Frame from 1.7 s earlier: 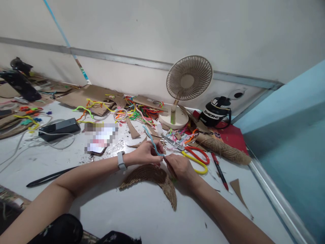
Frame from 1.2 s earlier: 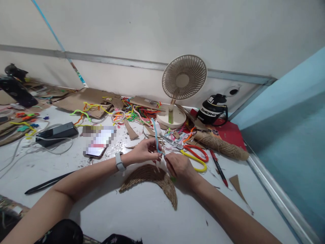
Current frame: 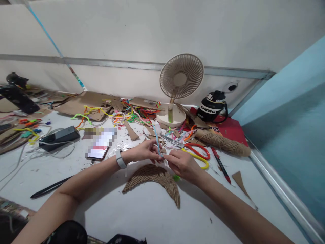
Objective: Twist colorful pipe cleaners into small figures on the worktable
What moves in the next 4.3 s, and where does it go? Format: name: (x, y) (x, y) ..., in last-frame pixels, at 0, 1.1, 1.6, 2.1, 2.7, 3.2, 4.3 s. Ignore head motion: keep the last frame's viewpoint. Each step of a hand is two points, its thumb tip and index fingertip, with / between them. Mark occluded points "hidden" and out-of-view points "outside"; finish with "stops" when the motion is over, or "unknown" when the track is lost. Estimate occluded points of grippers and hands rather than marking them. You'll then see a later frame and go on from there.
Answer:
light blue pipe cleaner: (159, 150) (165, 146) (166, 149) (166, 150) stops
left hand: (163, 158)/(162, 149) (164, 146)/(162, 154) (164, 152)/(161, 157) (164, 153)/(158, 158) (162, 147)/(159, 152) (162, 146)/(159, 153) (163, 152)/(159, 160)
right hand: (169, 159)/(163, 159) (170, 157)/(163, 152) (173, 156)/(166, 154) (171, 158)/(170, 154) (169, 155)/(166, 153) (167, 155)/(165, 155) (166, 156)/(164, 150)

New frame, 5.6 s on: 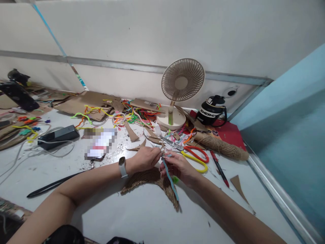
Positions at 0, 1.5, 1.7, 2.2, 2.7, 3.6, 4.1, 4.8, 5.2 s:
light blue pipe cleaner: (166, 165) (167, 157) (167, 157) (167, 157) (170, 156) (168, 158) (168, 157) (162, 137) (156, 133)
left hand: (160, 154)/(157, 158) (165, 152)/(162, 160) (166, 156)/(161, 163) (167, 151)/(160, 160) (167, 159)/(162, 163) (166, 154)/(159, 164) (164, 154)/(158, 162) (154, 135)/(155, 145) (152, 134)/(153, 141)
right hand: (164, 157)/(164, 159) (167, 156)/(167, 159) (165, 158)/(166, 160) (165, 158)/(164, 161) (167, 159)/(167, 162) (165, 159)/(165, 164) (165, 159)/(166, 164) (186, 141)/(184, 144) (196, 160)/(192, 151)

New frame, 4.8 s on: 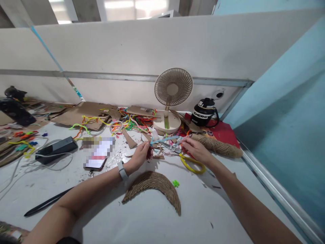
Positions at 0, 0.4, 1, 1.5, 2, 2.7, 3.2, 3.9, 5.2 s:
light blue pipe cleaner: (158, 142) (153, 138) (155, 139) (151, 135) (151, 135) (152, 140) (154, 138) (153, 141) (153, 147)
red and yellow scissors: (182, 155) (182, 154) (181, 154) (181, 152) (180, 152) (171, 154) (172, 154) (171, 155) (171, 156)
left hand: (151, 140)/(152, 149) (149, 139)/(151, 146) (150, 140)/(151, 145) (146, 138)/(149, 142) (145, 136)/(146, 142) (150, 141)/(150, 146) (150, 142)/(151, 147) (151, 143)/(150, 146) (155, 146)/(153, 151)
right hand: (182, 143)/(181, 147) (194, 161)/(189, 153) (192, 161)/(188, 152) (183, 154)/(189, 153) (179, 156)/(183, 151) (170, 158)/(177, 153) (169, 157)/(176, 153) (168, 160)/(174, 160) (168, 160)/(174, 155)

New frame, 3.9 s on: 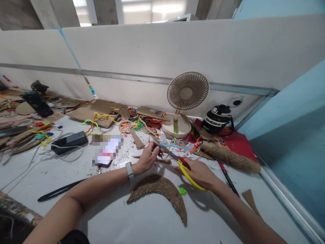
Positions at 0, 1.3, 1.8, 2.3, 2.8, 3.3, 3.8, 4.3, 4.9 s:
light blue pipe cleaner: (160, 144) (161, 150) (168, 153) (171, 165) (173, 173) (173, 175) (173, 178) (180, 181) (180, 181)
left hand: (160, 146)/(159, 149) (165, 150)/(162, 155) (167, 155)/(168, 160) (170, 169)/(172, 169) (173, 172)/(170, 179) (174, 172)/(169, 179) (174, 178)/(168, 181) (173, 172)/(168, 175) (174, 175)/(171, 178)
right hand: (176, 166)/(182, 166) (176, 166)/(182, 162) (186, 162)/(190, 158) (176, 169)/(169, 164) (175, 174)/(175, 177) (176, 176)/(174, 178) (177, 179)/(176, 181) (189, 178)/(186, 180) (188, 178)/(185, 176)

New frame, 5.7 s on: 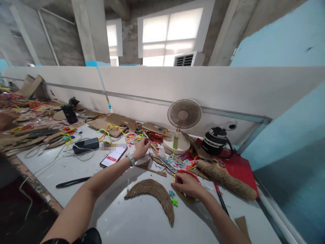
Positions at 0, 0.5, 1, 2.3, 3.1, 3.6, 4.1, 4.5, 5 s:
pink pipe cleaner: hidden hidden (153, 137) (156, 158) (179, 154) (183, 154) (184, 170) (168, 153) (158, 145)
left hand: (150, 142)/(150, 142) (149, 135)/(146, 137) (154, 135)/(152, 139) (164, 158)/(163, 160) (161, 159)/(158, 161) (159, 158)/(157, 161) (165, 163)/(168, 173) (166, 161)/(168, 167) (162, 149)/(164, 153)
right hand: (173, 184)/(177, 184) (172, 179)/(177, 181) (172, 179)/(178, 182) (183, 150)/(186, 151) (200, 148)/(204, 149) (207, 147)/(211, 150) (199, 146)/(200, 149) (189, 148)/(188, 149) (164, 160)/(167, 166)

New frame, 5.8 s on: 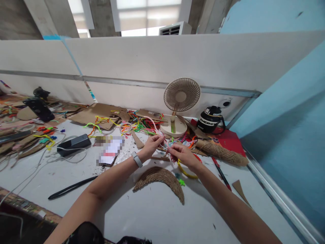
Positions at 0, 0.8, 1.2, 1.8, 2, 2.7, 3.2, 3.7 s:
pink pipe cleaner: (160, 136) (161, 132) (163, 132) (168, 132) (171, 134) (168, 136) (190, 128) (191, 131)
left hand: (165, 136)/(164, 142) (167, 139)/(164, 145) (166, 141)/(163, 146) (168, 147)/(163, 151) (168, 152)/(164, 156) (171, 153)/(167, 155) (172, 147)/(170, 152) (172, 147)/(168, 153)
right hand: (168, 148)/(170, 154) (168, 149)/(171, 156) (171, 146)/(172, 151) (172, 145)/(174, 151) (171, 145)/(172, 151) (173, 144)/(174, 149) (176, 142)/(176, 149) (177, 139)/(177, 145)

